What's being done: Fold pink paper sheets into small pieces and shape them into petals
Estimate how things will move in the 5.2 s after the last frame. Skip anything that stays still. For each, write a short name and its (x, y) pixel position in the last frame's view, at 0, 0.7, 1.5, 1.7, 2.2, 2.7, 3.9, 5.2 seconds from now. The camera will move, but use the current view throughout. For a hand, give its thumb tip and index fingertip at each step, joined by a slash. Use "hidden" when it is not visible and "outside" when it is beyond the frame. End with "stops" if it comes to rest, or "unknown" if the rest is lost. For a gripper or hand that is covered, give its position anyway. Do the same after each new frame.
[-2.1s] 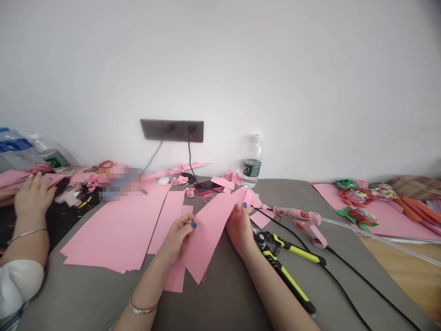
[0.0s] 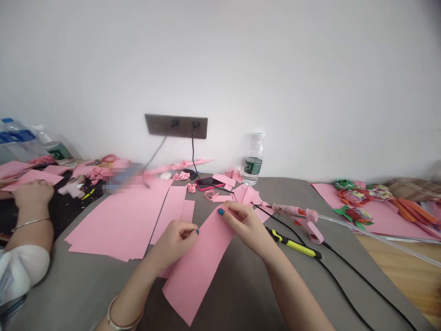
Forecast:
pink paper sheet: (200, 264) (241, 213) (208, 225) (217, 225) (215, 217) (214, 232) (203, 240) (198, 256)
left hand: (192, 235)/(182, 236) (172, 240)/(173, 249) (199, 217)/(200, 205) (212, 228)/(205, 204) (199, 217)/(202, 208) (212, 227)/(211, 226) (192, 236)/(182, 258) (182, 263)/(158, 272)
right hand: (221, 207)/(229, 222) (272, 186)/(268, 194) (213, 218)/(208, 220) (215, 213)/(212, 216) (226, 212)/(219, 216) (220, 222)/(212, 214) (231, 226)/(228, 228) (225, 215)/(231, 226)

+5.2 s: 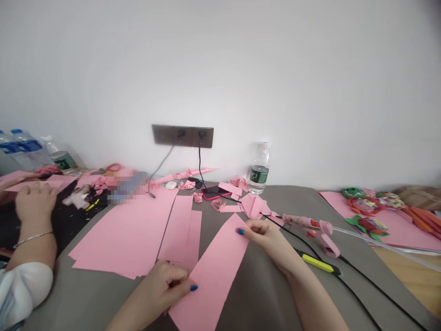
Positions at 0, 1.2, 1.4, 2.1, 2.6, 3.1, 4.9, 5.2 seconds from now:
pink paper sheet: (212, 274) (234, 286) (224, 273) (209, 235) (209, 226) (210, 224) (206, 218) (205, 219)
left hand: (195, 282)/(169, 293) (221, 235)/(220, 220) (215, 229)/(213, 219) (211, 203)/(196, 206) (209, 199)/(199, 209) (201, 190)/(195, 195) (197, 185)/(196, 194) unknown
right hand: (239, 228)/(245, 240) (223, 239)/(229, 252) (222, 226)/(225, 241) (207, 201)/(212, 207) (209, 197)/(213, 204) (214, 186)/(216, 192) (217, 181)/(222, 192) (217, 180)/(221, 192)

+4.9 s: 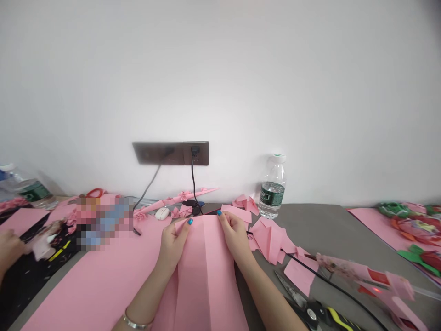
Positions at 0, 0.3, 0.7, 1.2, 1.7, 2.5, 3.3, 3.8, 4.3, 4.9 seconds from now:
pink paper sheet: (207, 274) (207, 274) (208, 266) (208, 268) (209, 268) (209, 272) (212, 245) (209, 241) (205, 244) (202, 242)
right hand: (219, 212)/(227, 226) (219, 211)/(226, 226) (219, 210)/(220, 222) (222, 210)/(224, 224) (222, 210)/(225, 224) (217, 212)/(226, 227) (220, 210)/(217, 218) (224, 209)/(224, 221) (222, 210)/(223, 224) (220, 211)/(219, 222)

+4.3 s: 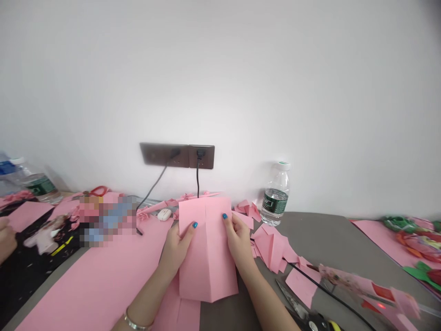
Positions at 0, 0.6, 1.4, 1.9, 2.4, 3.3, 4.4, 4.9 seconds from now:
pink paper sheet: (207, 247) (204, 245) (206, 240) (207, 241) (202, 235) (206, 234) (201, 239) (192, 224)
pink paper strip: hidden hidden hidden hidden hidden hidden (224, 237) (219, 225)
left hand: (195, 223)/(196, 218) (191, 220)/(192, 218) (194, 223)/(194, 218) (193, 224)/(193, 220) (191, 220)/(190, 217) (195, 224)/(195, 219) (194, 228)/(186, 240) (194, 220)/(195, 217)
right hand: (225, 214)/(226, 228) (223, 215)/(222, 226) (225, 214)/(222, 226) (225, 213)/(224, 227) (220, 216)/(217, 225) (222, 214)/(219, 223) (223, 214)/(228, 229) (225, 214)/(230, 229)

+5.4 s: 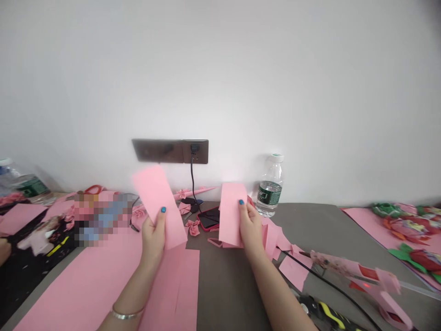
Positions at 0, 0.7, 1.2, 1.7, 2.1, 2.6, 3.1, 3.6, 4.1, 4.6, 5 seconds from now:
pink paper sheet: (160, 206) (174, 213) (188, 220) (194, 233) (192, 232) (203, 251) (204, 251) (198, 239) (196, 240) (196, 235) (195, 228)
pink paper strip: (233, 214) (213, 226) (217, 234) stops
left hand: (168, 209)/(170, 206) (170, 208)/(162, 196) (188, 221)/(191, 212) (187, 221)/(190, 215) (185, 220)/(185, 220) (195, 227)/(195, 231) (193, 227)/(194, 233) (186, 222)/(187, 226) (188, 221)/(186, 228) (184, 218)/(172, 232) (171, 210)/(178, 223)
right hand: (237, 201)/(234, 213) (218, 209)/(219, 203) (204, 223)/(200, 208) (208, 219)/(201, 221) (205, 220)/(203, 225) (201, 225)/(199, 226) (208, 227)/(206, 227) (219, 209)/(218, 216) (197, 229)/(208, 235) (201, 223)/(210, 232) (204, 221)/(213, 231)

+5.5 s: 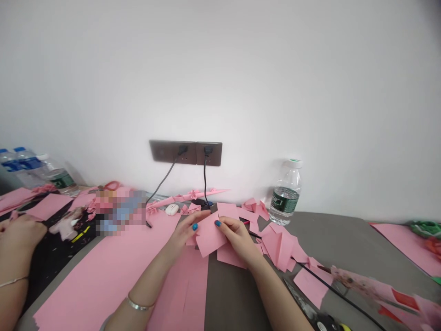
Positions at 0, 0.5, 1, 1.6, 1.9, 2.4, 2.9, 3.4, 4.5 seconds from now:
pink paper sheet: (210, 234) (215, 232) (231, 279) (211, 282) (215, 280) (216, 273) (207, 223) (212, 245) (213, 240)
left hand: (198, 222)/(207, 211) (203, 231)/(205, 210) (209, 257)/(215, 250) (216, 255)/(206, 256) (217, 253)/(203, 259) (215, 247)/(203, 257) (199, 219)/(197, 219) (207, 227)/(208, 226) (204, 223)/(206, 224)
right hand: (216, 221)/(214, 231) (223, 218)/(223, 226) (224, 250)/(224, 255) (219, 258)/(221, 262) (215, 254)/(219, 259) (215, 245)/(220, 253) (234, 209)/(228, 211) (215, 227)/(208, 221) (216, 223)/(219, 230)

